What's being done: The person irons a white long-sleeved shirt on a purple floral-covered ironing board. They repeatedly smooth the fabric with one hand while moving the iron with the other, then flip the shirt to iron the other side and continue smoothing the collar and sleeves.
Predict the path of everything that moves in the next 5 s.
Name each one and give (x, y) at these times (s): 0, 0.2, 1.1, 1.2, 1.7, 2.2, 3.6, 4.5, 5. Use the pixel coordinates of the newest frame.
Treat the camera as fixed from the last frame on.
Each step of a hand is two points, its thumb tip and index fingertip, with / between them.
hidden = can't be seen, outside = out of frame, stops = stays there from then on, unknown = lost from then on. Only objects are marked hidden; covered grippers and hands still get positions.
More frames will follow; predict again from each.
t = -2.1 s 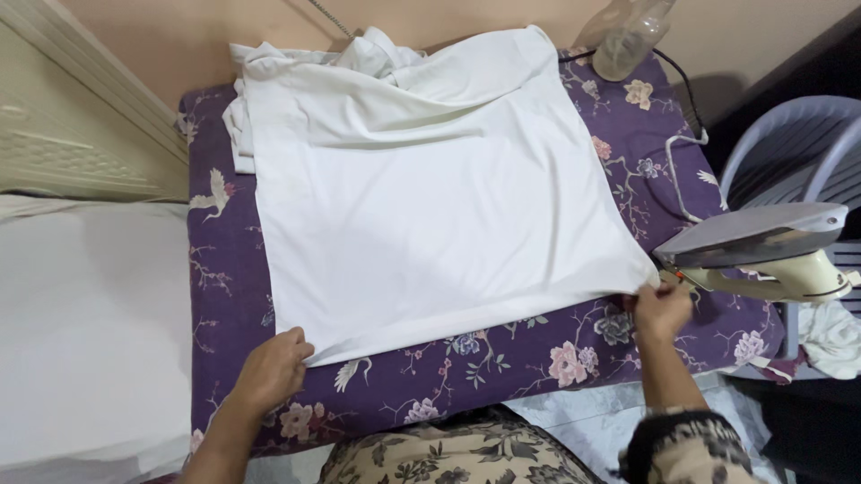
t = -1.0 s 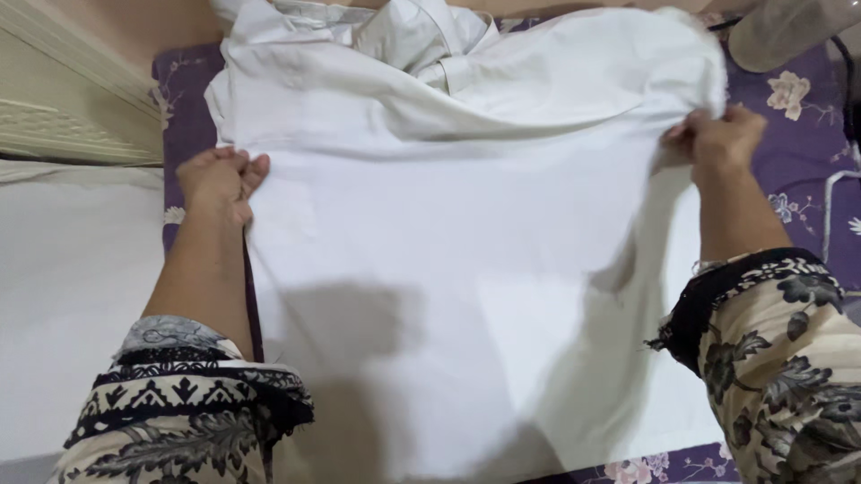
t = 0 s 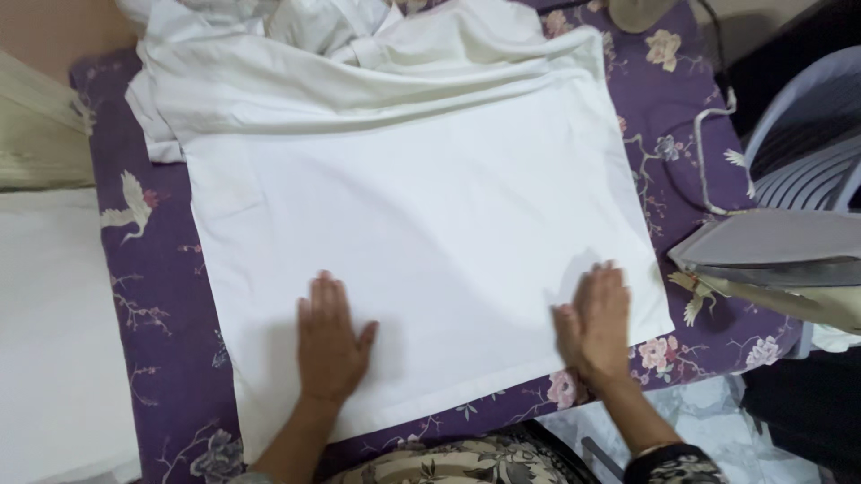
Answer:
white long-sleeved shirt: (410, 199) (428, 207) stops
clear spray bottle with purple and white nozzle: (643, 11) (643, 11) (678, 51) (683, 132) outside (520, 403) (522, 401) outside outside
left hand: (368, 319)/(326, 280) (377, 319)/(335, 282) (384, 316)/(342, 277) (383, 319)/(342, 280) (345, 328)/(310, 292) (293, 393)/(253, 361) (286, 408)/(248, 386) (379, 361)/(368, 272) (384, 355)/(372, 266)
right hand: (573, 297)/(610, 274) (570, 267)/(622, 244) (715, 9)/outside (717, 95)/(760, 49) outside/(575, 460) (493, 418)/(493, 373) (490, 435)/(486, 394) outside (651, 255)/(640, 269)

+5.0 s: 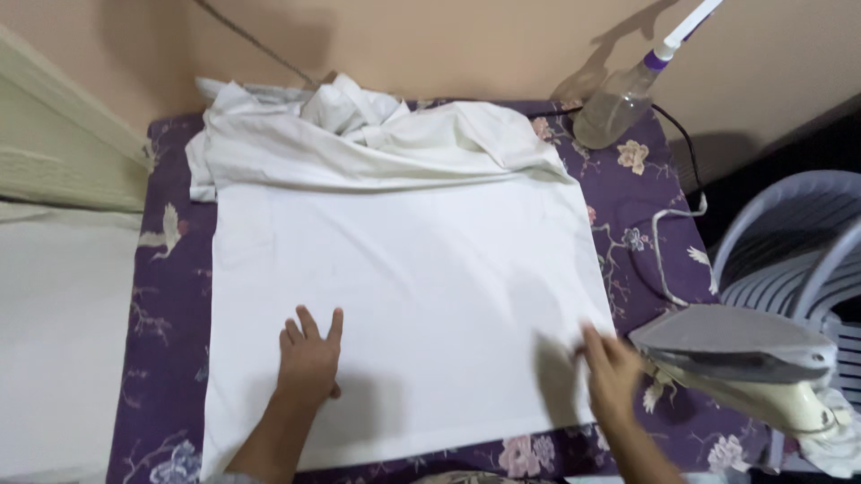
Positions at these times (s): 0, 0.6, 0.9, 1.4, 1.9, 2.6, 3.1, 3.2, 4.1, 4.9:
cream and gray clothes iron: (747, 366) (662, 314) (433, 383) (243, 290) (240, 237) (207, 280) (234, 413) (233, 438) outside (306, 442)
left hand: (333, 397)/(335, 311) (321, 383)/(299, 322) (259, 406)/(227, 367) (258, 411)/(226, 374) (266, 410)/(239, 372) (262, 411)/(234, 373) (169, 424)/(141, 397) (142, 435)/(116, 412) outside (246, 430)/(203, 412)
right hand: (595, 332)/(587, 345) (662, 321)/(675, 311) (450, 377)/(471, 344) (271, 284)/(303, 255) (255, 223)/(283, 200) (227, 258)/(257, 235) (276, 392)/(292, 365) (276, 416)/(289, 379) (247, 455)/(256, 410) (325, 421)/(337, 370)

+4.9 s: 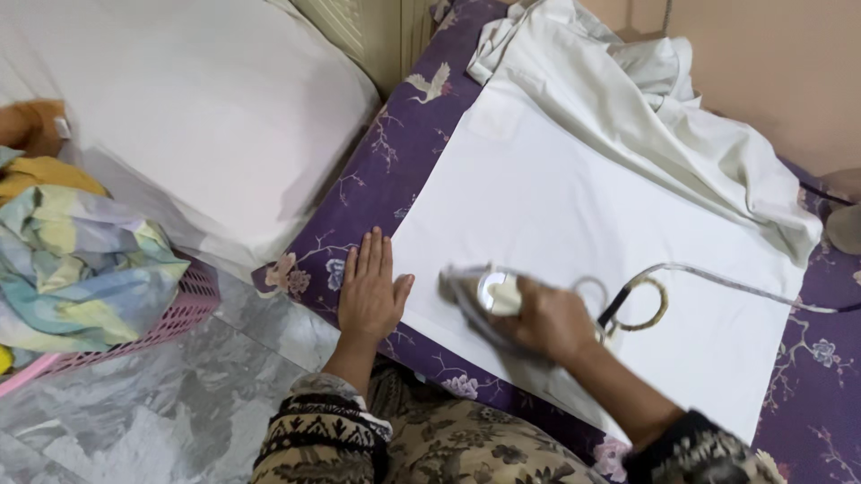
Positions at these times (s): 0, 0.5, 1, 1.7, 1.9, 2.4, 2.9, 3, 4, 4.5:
cream and gray clothes iron: (518, 316) (575, 161) (571, 307) (621, 248) (645, 200) (635, 309) (656, 441) (677, 387) (706, 407) (736, 440)
left hand: (411, 274)/(383, 236) (410, 272)/(383, 235) (405, 269)/(380, 232) (406, 274)/(380, 234) (407, 271)/(381, 231) (408, 264)/(381, 228) (507, 337)/(494, 284) stops
right hand: (495, 311)/(519, 279) (553, 147)/(585, 132) (558, 333)/(571, 287) (599, 245)/(637, 226) (631, 190)/(668, 165) (625, 329)/(633, 294) (649, 438)/(664, 411) (674, 385)/(694, 366) (696, 426)/(707, 398) (741, 426)/(766, 428)

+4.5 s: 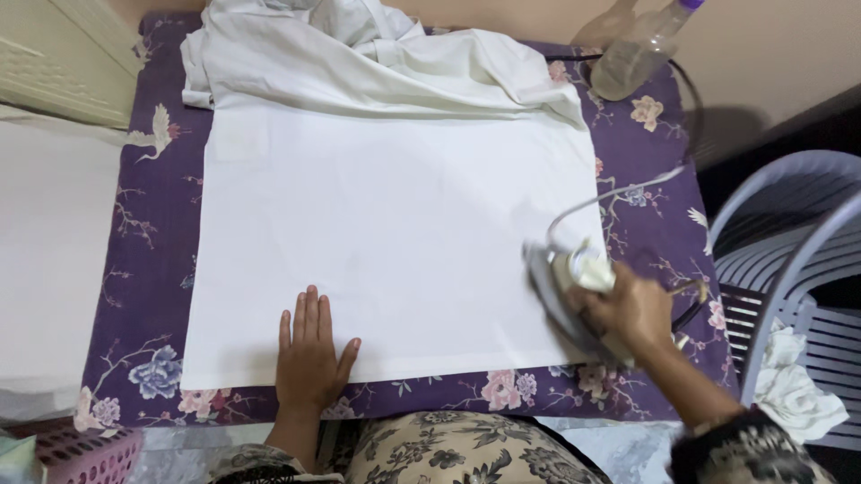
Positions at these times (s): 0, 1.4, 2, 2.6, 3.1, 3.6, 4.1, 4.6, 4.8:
cream and gray clothes iron: (592, 304) (587, 339) (599, 297) (534, 207) (511, 201) (529, 366) (501, 324) (248, 354) (234, 359)
left hand: (355, 337)/(319, 296) (356, 336)/(322, 294) (354, 337)/(320, 297) (357, 334)/(321, 294) (355, 340)/(318, 299) (328, 338)/(291, 298) (240, 345)/(205, 315) (109, 344)/(84, 323) (124, 327)/(95, 303)
right hand: (588, 290)/(610, 279) (584, 305)/(610, 304) (593, 279)/(603, 268) (528, 199)/(543, 182) (508, 199)/(504, 178) (522, 379)/(502, 350) (510, 325)/(504, 295) (237, 371)/(231, 333) (221, 381)/(210, 346)

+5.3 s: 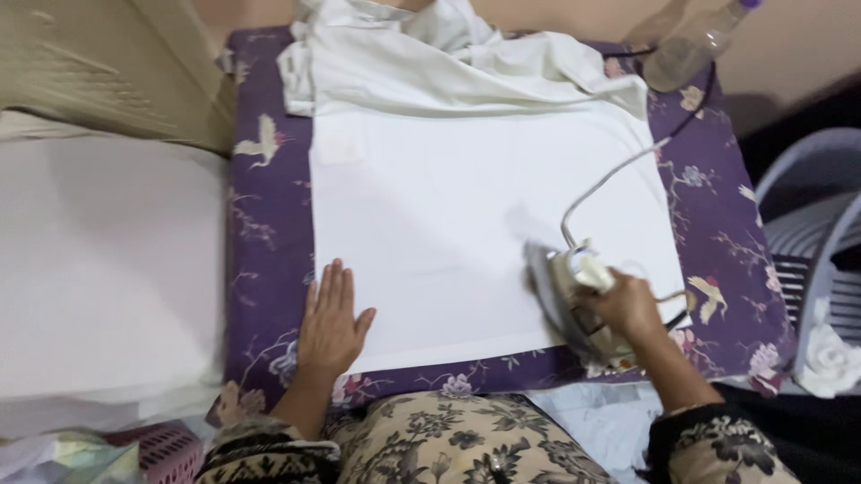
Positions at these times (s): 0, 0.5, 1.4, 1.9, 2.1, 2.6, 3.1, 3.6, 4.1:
cream and gray clothes iron: (585, 302) (657, 277) (342, 272) (499, 246) (594, 242) (638, 230) (423, 208) (367, 197) (606, 230)
left hand: (372, 305)/(343, 267) (368, 307)/(341, 268) (309, 303)/(264, 276) (367, 274)/(329, 242) (373, 279)/(338, 242) (380, 282)/(339, 243) (373, 281)/(331, 240) (373, 284)/(331, 244) (375, 286)/(337, 245)
right hand: (578, 299)/(599, 274) (652, 263)/(669, 261) (297, 246)/(337, 249) (486, 214)/(514, 214) (594, 206)/(616, 216) (629, 208)/(639, 218) (406, 191)/(421, 188) (344, 179)/(380, 181) (598, 198)/(621, 207)

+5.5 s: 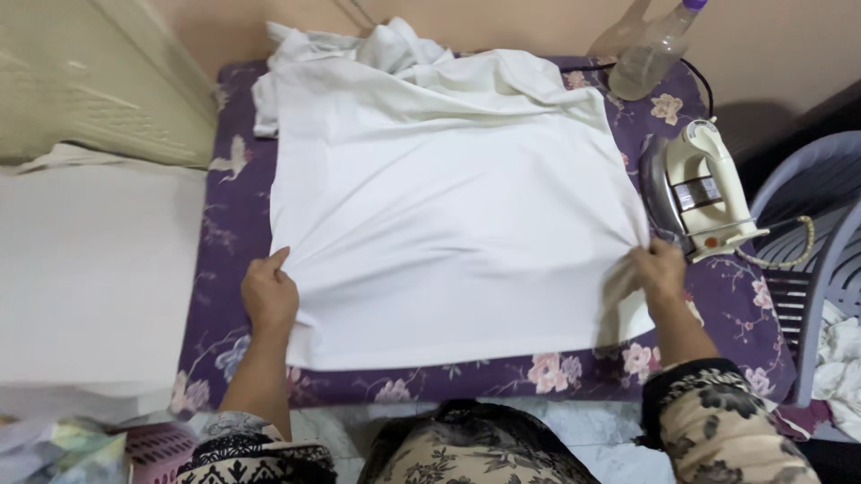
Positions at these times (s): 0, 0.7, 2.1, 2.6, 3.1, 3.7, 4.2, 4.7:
white long-sleeved shirt: (451, 195) (447, 283) (413, 202) (408, 184) (407, 198) (415, 213) (415, 213) (402, 190)
cream and gray clothes iron: (700, 191) (700, 191) (700, 191) (700, 191) (700, 191) (700, 191) (579, 258) (348, 235)
left hand: (276, 272)/(280, 249) (281, 454)/(284, 455) (233, 132)/(238, 134) (321, 185)/(300, 159) (333, 190)/(310, 160) (341, 267)/(317, 236) (261, 270)/(240, 263) (272, 264)/(264, 270)
right hand: (636, 255)/(637, 255) (659, 449)/(669, 443) (566, 93)/(564, 92) (489, 181)/(494, 151) (537, 185)/(563, 160) (641, 212)/(686, 180) (565, 252)/(588, 237) (325, 235)/(353, 213)

